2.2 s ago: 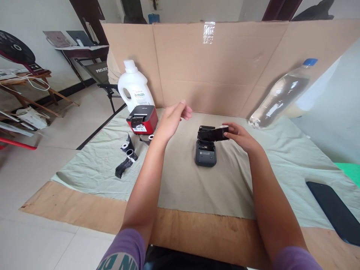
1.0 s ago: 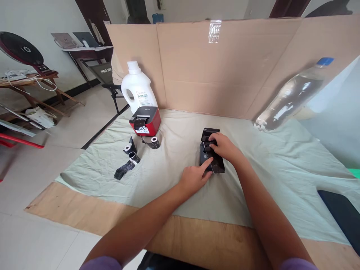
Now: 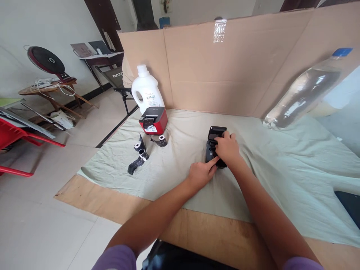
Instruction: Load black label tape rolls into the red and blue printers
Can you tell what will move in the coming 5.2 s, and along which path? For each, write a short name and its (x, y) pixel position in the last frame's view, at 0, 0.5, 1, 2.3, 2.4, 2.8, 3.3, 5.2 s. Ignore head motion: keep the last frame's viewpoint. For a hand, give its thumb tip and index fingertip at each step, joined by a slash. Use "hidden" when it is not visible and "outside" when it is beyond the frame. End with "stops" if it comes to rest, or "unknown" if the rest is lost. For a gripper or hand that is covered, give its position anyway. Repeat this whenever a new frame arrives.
dark blue label printer: (213, 151) (216, 152) (215, 152) (215, 152) (215, 151) (216, 155) (214, 154) (288, 139)
left hand: (215, 167)/(217, 157) (213, 168)/(220, 162) (214, 169)/(219, 166) (212, 162)/(210, 148) (213, 161)/(211, 149) (215, 169)/(211, 148) (212, 168)/(208, 150) (145, 115)/(147, 116)
right hand: (218, 145)/(215, 143) (221, 138)/(218, 134) (216, 148)/(213, 141) (223, 151)/(217, 141) (222, 150)/(217, 141) (225, 149)/(223, 144) (216, 169)/(221, 149) (184, 134)/(186, 127)

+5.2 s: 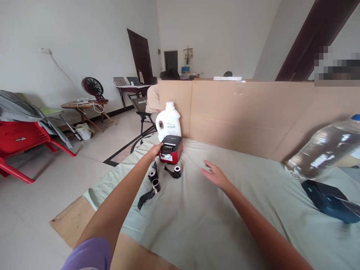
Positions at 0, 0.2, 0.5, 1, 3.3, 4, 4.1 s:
red label printer with black lid: (171, 149) (171, 148) (181, 143) (235, 193) (233, 199) stops
left hand: (163, 143)/(164, 144) (164, 144)/(167, 143) (174, 142)/(177, 133) (222, 196)/(218, 175) (223, 202)/(220, 188) (223, 203)/(222, 195) (223, 203)/(221, 197)

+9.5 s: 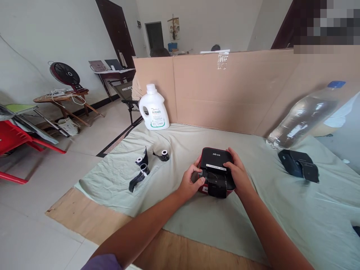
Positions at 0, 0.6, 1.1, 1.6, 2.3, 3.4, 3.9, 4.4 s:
red label printer with black lid: (215, 173) (215, 171) (216, 175) (215, 175) (214, 178) (213, 180) (214, 174) (214, 169)
black label tape roll: hidden hidden hidden (214, 170) (215, 166) (193, 149) (153, 129) (151, 144)
right hand: (224, 162)/(227, 148) (228, 165)/(228, 151) (237, 164)/(231, 151) (230, 162)/(230, 150) (213, 167)/(212, 167) (189, 143)/(199, 142) (152, 126)/(155, 128) (151, 141)/(156, 138)

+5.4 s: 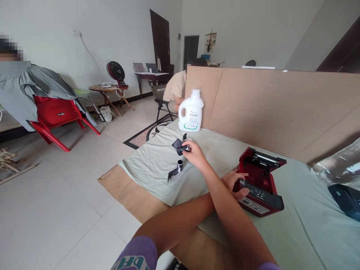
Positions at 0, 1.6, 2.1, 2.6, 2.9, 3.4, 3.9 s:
thin black label tape roll: (180, 165) (225, 159) (263, 181) (253, 177) (252, 178) (264, 183) (267, 185)
black label tape roll: (183, 148) (177, 154) stops
right hand: (184, 152)/(181, 146) (236, 166)/(221, 158) (266, 181)/(269, 181) (256, 178)/(250, 176) (255, 180)/(250, 178) (284, 173)/(277, 173) (289, 171)/(279, 173)

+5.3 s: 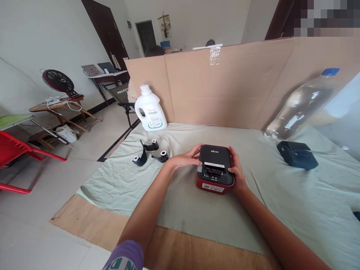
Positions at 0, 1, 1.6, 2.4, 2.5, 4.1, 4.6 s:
red label printer with black lid: (215, 169) (215, 168) (215, 168) (214, 169) (214, 169) (157, 131) (155, 134)
black label tape roll: (154, 144) (154, 144) (143, 134) (143, 148) (146, 149) stops
left hand: (202, 164)/(205, 142) (175, 142)/(175, 135) (145, 132)/(145, 125) (141, 148)/(146, 141) (144, 150)/(149, 143) (150, 126)/(154, 125) (136, 121)/(135, 114)
right hand: (227, 165)/(229, 146) (228, 164)/(228, 149) (228, 162)/(227, 149) (228, 162)/(227, 149) (228, 162)/(226, 149) (154, 140)/(166, 125) (186, 142)/(186, 135)

